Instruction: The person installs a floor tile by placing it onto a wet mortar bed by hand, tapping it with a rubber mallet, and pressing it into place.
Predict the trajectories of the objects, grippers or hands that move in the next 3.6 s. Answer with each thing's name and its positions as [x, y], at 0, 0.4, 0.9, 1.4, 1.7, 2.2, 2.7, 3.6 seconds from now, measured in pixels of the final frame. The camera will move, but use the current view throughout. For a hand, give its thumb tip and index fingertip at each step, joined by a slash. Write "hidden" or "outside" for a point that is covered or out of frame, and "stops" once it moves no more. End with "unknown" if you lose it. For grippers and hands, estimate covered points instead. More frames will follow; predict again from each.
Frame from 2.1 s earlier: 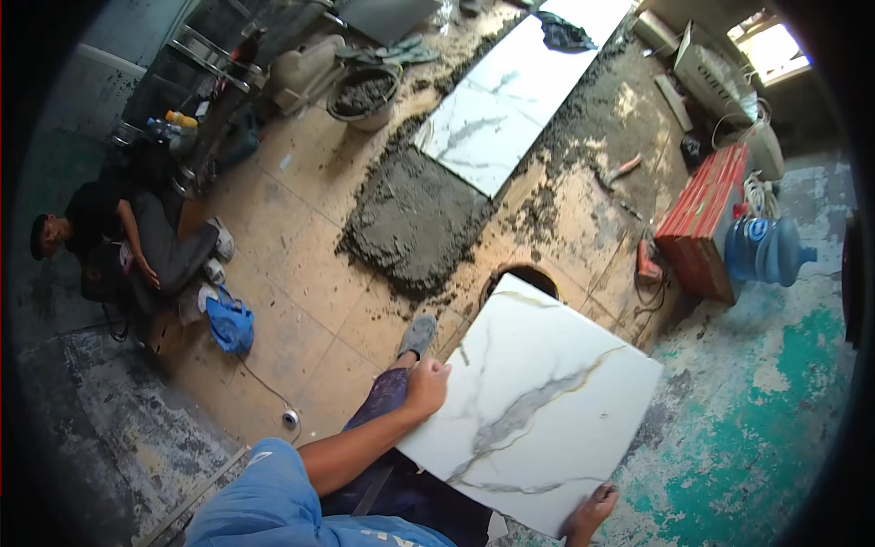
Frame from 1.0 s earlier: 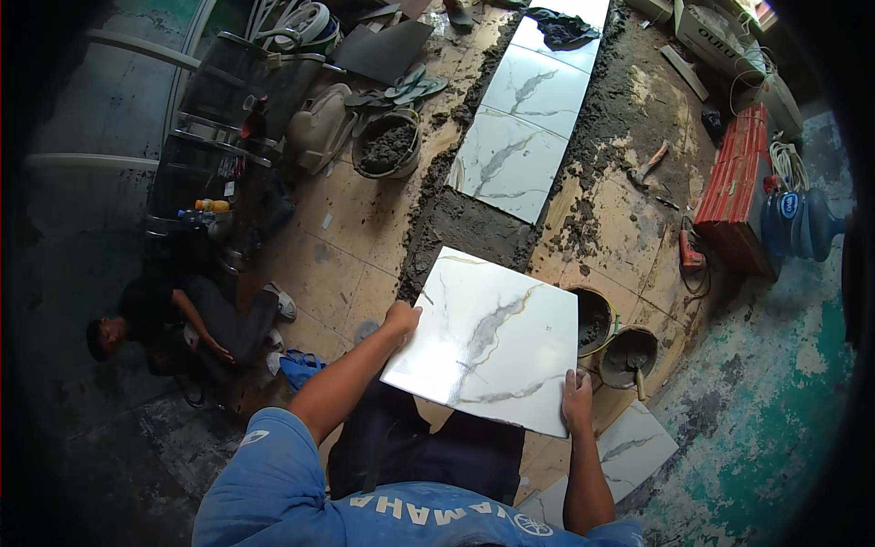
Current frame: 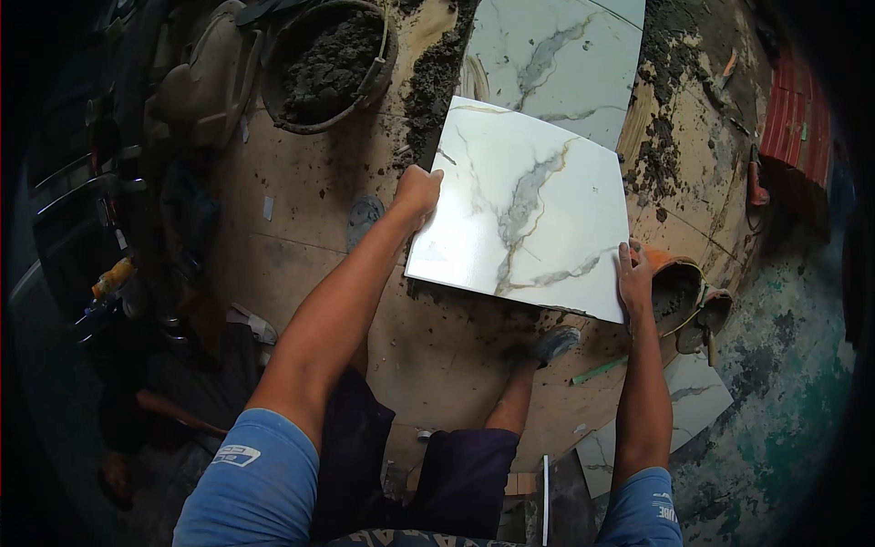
white marble-patterned floor tile: [526, 209] [511, 240] [522, 243] [519, 249] [510, 259] [509, 225] [507, 216] [500, 216]
left hand: [444, 175]/[435, 188] [429, 211]/[420, 221] [436, 223]/[425, 232] [434, 232]/[423, 243] [424, 237]/[415, 249] [432, 210]/[420, 222] [431, 202]/[421, 213] [426, 204]/[415, 213]
right hand: [620, 246]/[627, 245] [605, 283]/[613, 277] [610, 293]/[621, 284] [602, 302]/[615, 292] [593, 309]/[608, 299] [584, 274]/[599, 265] [578, 264]/[594, 257] [570, 261]/[585, 256]

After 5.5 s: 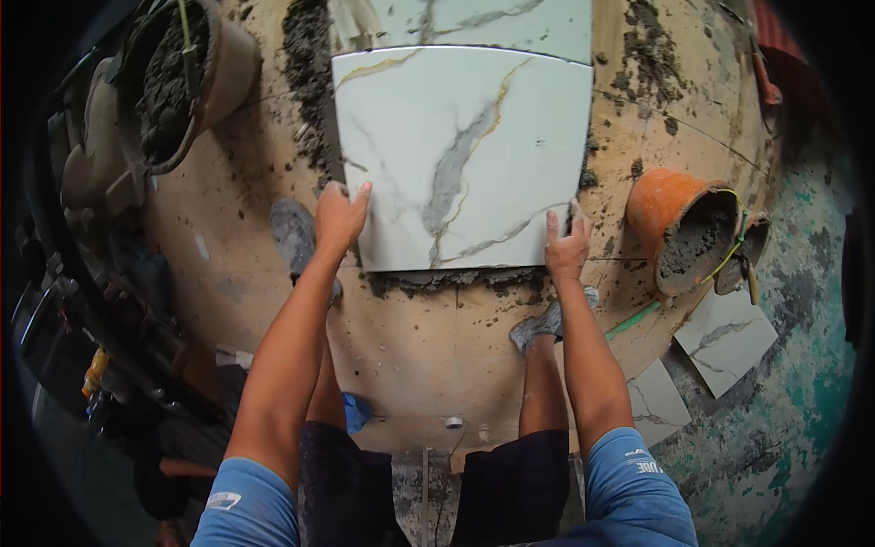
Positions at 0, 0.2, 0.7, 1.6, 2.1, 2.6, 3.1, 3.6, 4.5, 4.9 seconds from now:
rubber mallet with green handle: [638, 317] [638, 317] [638, 317] [646, 317] [601, 314] [454, 179] [577, 176] [441, 169] [433, 52] [270, 60]
left hand: [369, 186]/[348, 197] [348, 192]/[337, 199] [376, 230]/[390, 201] [352, 244]/[374, 181] [414, 231]/[410, 164] [437, 234]/[403, 178] [453, 234]/[420, 185] [462, 234]/[418, 189] [396, 153]/[368, 138] [290, 189]/[265, 196]
right hand: [553, 212]/[579, 200] [556, 211]/[584, 199] [555, 254]/[582, 228] [619, 312]/[624, 316] [576, 342]/[582, 336] [498, 214]/[506, 184] [544, 226]/[561, 195] [497, 199]/[492, 166] [532, 118]/[507, 58] [325, 35]/[301, 24]

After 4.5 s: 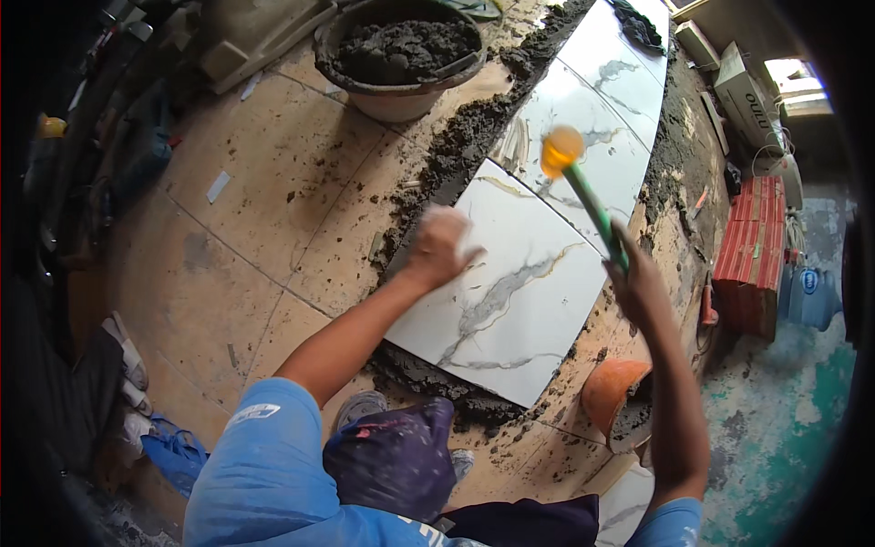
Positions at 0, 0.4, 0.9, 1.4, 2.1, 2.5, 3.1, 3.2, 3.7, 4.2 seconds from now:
rubber mallet with green handle: [585, 194] [472, 112] [466, 110] [495, 96] [613, 298] [623, 317] [614, 307] [601, 307] [592, 326] [527, 387]
left hand: [472, 250]/[460, 225] [340, 218]/[314, 204] [341, 221]/[315, 201] [339, 220]/[315, 201] [559, 220]/[575, 206] [568, 231]/[576, 222] [549, 252]/[562, 215] [547, 254]/[557, 213] [558, 255]/[566, 214] [482, 347]/[491, 302]
right hand: [604, 260]/[611, 220] [538, 139]/[521, 119] [527, 119]/[515, 122] [568, 126]/[550, 120] [578, 321]/[585, 316] [584, 337]/[587, 333] [564, 343]/[591, 333] [553, 345]/[579, 332] [554, 361]/[580, 352] [498, 421]/[521, 412]

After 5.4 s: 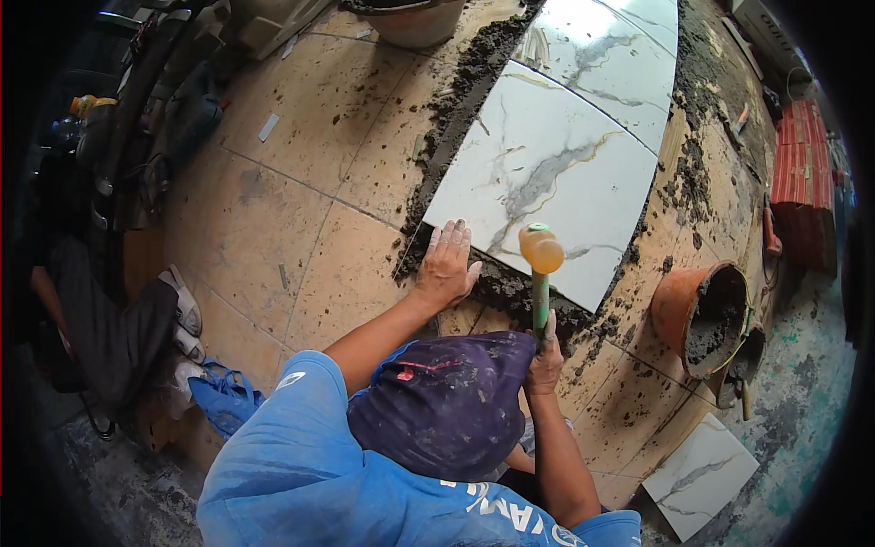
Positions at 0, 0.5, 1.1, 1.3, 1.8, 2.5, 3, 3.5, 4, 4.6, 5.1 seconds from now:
rubber mallet with green handle: [541, 284] [523, 276] [605, 289] [601, 318] [584, 313] [594, 281] [599, 296] [613, 326] [587, 325] [608, 280] [589, 241]
left hand: [477, 265]/[464, 230] [478, 270]/[466, 231] [534, 270]/[550, 225] [528, 278]/[548, 228] [526, 278]/[545, 224] [631, 180]/[635, 142] [642, 181]/[641, 144] [642, 179]/[642, 142] [650, 188]/[649, 149] [645, 181]/[642, 145] [522, 222]/[514, 176]
right hand: [528, 333]/[555, 307] [524, 330]/[544, 300] [563, 327]/[584, 318] [556, 346]/[570, 339] [548, 350]/[570, 342] [549, 327]/[561, 330] [547, 337]/[561, 341] [554, 354]/[564, 357] [538, 363]/[549, 366] [569, 325]/[583, 329] [562, 302]/[579, 298]

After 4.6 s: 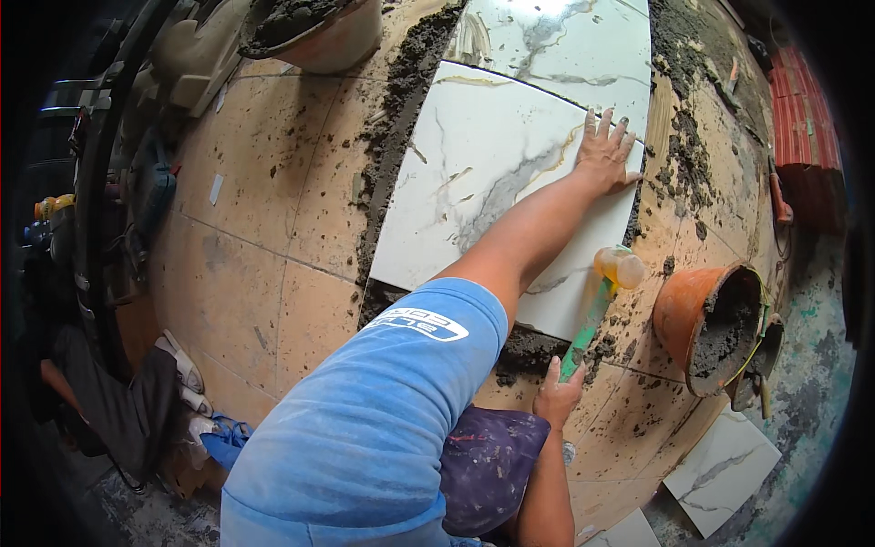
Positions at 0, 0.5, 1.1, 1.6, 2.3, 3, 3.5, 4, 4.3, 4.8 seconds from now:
rubber mallet with green handle: [599, 306] [570, 270] [570, 281] [617, 316] [534, 313] [631, 365] [620, 383] stops
left hand: [637, 174]/[629, 130] [491, 251]/[475, 199] [483, 264]/[469, 209] [480, 275]/[464, 220] [459, 320]/[436, 278] [494, 225]/[477, 176] [441, 76]/[427, 66] [209, 420]/[205, 404] [154, 475]/[157, 477] outside
right hand: [558, 359]/[577, 357] [545, 339]/[566, 330] [543, 347]/[564, 337] [574, 368]/[592, 360] [529, 373]/[550, 353] [605, 399]/[623, 397] [629, 292]/[645, 292] [683, 538]/[684, 536] [712, 521]/[728, 486] [812, 122]/[801, 146]

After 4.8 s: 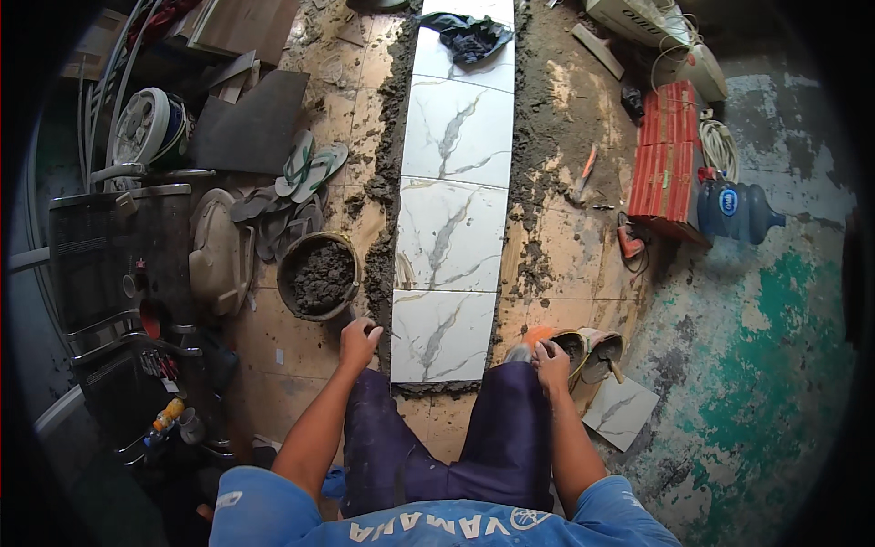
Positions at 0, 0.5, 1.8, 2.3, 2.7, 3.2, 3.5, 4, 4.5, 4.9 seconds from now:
left hand: [380, 329]/[374, 328] [396, 241]/[385, 240] [428, 286]/[418, 284] [434, 335]/[422, 328] [425, 328]/[413, 319] [440, 249]/[436, 216] [436, 219]/[428, 183] stops
right hand: [537, 345]/[538, 343] [501, 236]/[508, 235] [418, 248]/[408, 232] [409, 212]/[397, 196] [460, 162]/[464, 135] [515, 235]/[522, 231] [503, 218]/[514, 214] [504, 220]/[517, 214] [509, 230]/[519, 226] [535, 270]/[536, 272]

